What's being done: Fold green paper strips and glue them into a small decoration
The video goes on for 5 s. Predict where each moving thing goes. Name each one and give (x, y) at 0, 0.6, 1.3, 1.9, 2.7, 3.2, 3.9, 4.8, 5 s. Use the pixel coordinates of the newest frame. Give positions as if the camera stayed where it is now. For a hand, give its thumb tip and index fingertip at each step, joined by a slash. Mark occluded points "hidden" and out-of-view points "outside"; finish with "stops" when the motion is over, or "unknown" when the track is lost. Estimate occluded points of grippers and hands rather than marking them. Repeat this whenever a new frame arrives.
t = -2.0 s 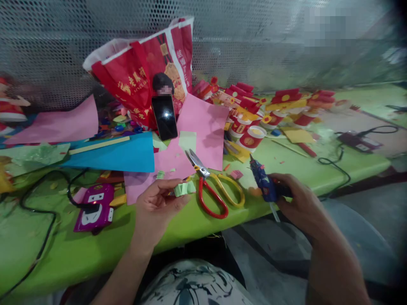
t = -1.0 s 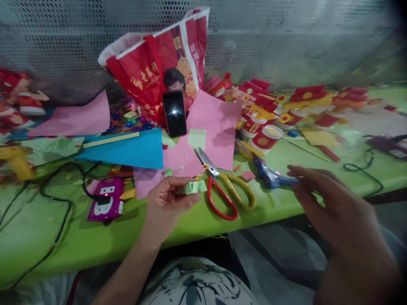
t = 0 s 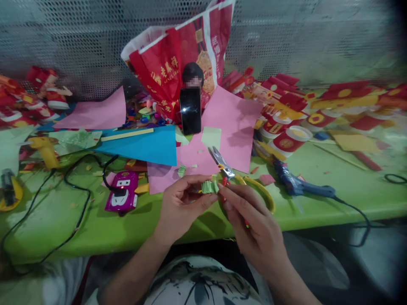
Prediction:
pleated green paper strip: (210, 186) (216, 196) (216, 195) (215, 198) (213, 199) (222, 196) (214, 203) (218, 219) (220, 214)
left hand: (219, 197)/(210, 178) (225, 208)/(218, 192) (216, 199)/(215, 191) (215, 199)/(212, 192) (214, 191)/(209, 187) (215, 198)/(215, 189) (205, 204)/(211, 204) (214, 222)/(220, 223) (212, 218)/(218, 216)
right hand: (229, 204)/(214, 186) (229, 195)/(226, 200) (222, 201)/(218, 203) (223, 203)/(219, 205) (220, 209)/(211, 201) (219, 202)/(219, 195) (214, 206)/(215, 203) (223, 221)/(220, 225) (222, 218)/(222, 210)

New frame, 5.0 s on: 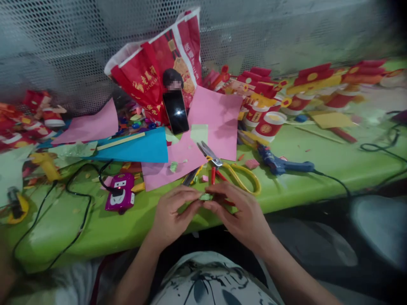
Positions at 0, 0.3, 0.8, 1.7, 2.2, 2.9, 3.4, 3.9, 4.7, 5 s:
pleated green paper strip: (206, 197) (165, 184) (171, 176) (190, 182) (272, 173) hidden hidden hidden hidden hidden
left hand: (200, 202)/(204, 199) (162, 184)/(164, 185) (172, 177)/(170, 172) (188, 188)/(186, 175) (193, 192)/(194, 187) (193, 194)/(196, 191) stops
right hand: (208, 199)/(207, 192) (198, 173)/(192, 172) (178, 164)/(172, 162) (193, 186)/(185, 177) (259, 162)/(251, 156) (253, 160)/(247, 156) (255, 154)/(248, 151) (250, 161)/(240, 160) (249, 164)/(242, 152) (249, 163)/(240, 151)

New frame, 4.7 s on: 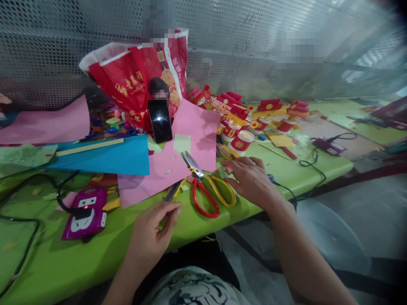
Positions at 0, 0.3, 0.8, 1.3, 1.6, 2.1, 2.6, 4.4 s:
pink paper sheet: (154, 175) (154, 175) (154, 175) (154, 175) (154, 175) (163, 167) (175, 167) (181, 180)
left hand: (177, 209)/(182, 208) (177, 210)/(182, 208) (176, 209)/(182, 207) (176, 206)/(159, 228) (159, 198)/(160, 198) (160, 192)/(167, 180) (153, 190)/(156, 186) (166, 200)/(151, 194)
right hand: (226, 175)/(221, 164) (227, 174)/(220, 163) (228, 169)/(222, 170) (196, 184)/(193, 185) (194, 173)/(188, 169) (192, 171)/(182, 171) (206, 163)/(202, 164) (208, 183)/(211, 182)

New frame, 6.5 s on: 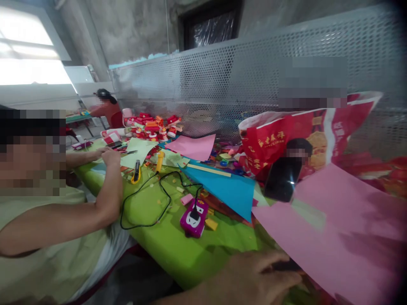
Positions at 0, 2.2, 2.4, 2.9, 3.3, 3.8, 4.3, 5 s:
pink paper sheet: hidden (324, 264) (324, 266) (328, 266) (322, 269) (322, 267) (313, 261) (326, 263)
left hand: (293, 299)/(311, 284) (255, 275)/(278, 277) (258, 268)/(278, 275) (265, 271)/(289, 277) (267, 273)/(289, 279) (276, 273)/(282, 283) (265, 259)/(277, 255) (248, 224)/(249, 209)

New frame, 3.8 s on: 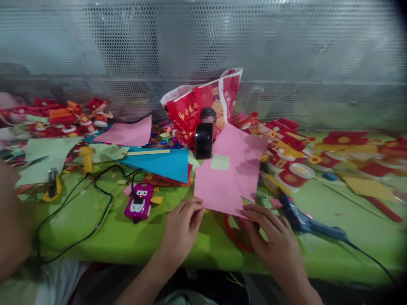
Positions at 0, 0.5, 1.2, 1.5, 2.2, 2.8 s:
pink paper sheet: (221, 190) (217, 188) (223, 186) (224, 186) (223, 187) (221, 181)
small red paper piece: hidden hidden (186, 174) (186, 174) (186, 168) (220, 204)
left hand: (199, 208)/(202, 213) (194, 203)/(201, 196) (184, 184)/(185, 173) (184, 184)/(177, 175) (181, 162)/(182, 168) (204, 187)/(209, 196)
right hand: (244, 216)/(239, 212) (237, 216)/(234, 213) (237, 216)/(233, 214) (239, 215)/(234, 214) (240, 215)/(234, 214) (234, 216)/(231, 215)

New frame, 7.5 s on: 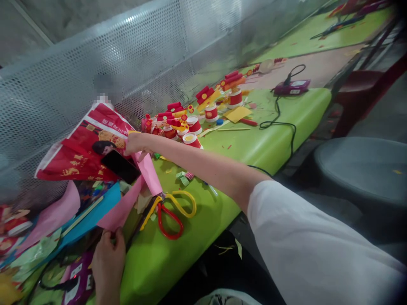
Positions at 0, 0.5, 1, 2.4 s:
pink paper sheet: (122, 208) (128, 204) (143, 201) (137, 196)
left hand: (118, 228)/(118, 238) (117, 229)/(121, 230) (119, 239)/(125, 223) (137, 231)/(142, 230)

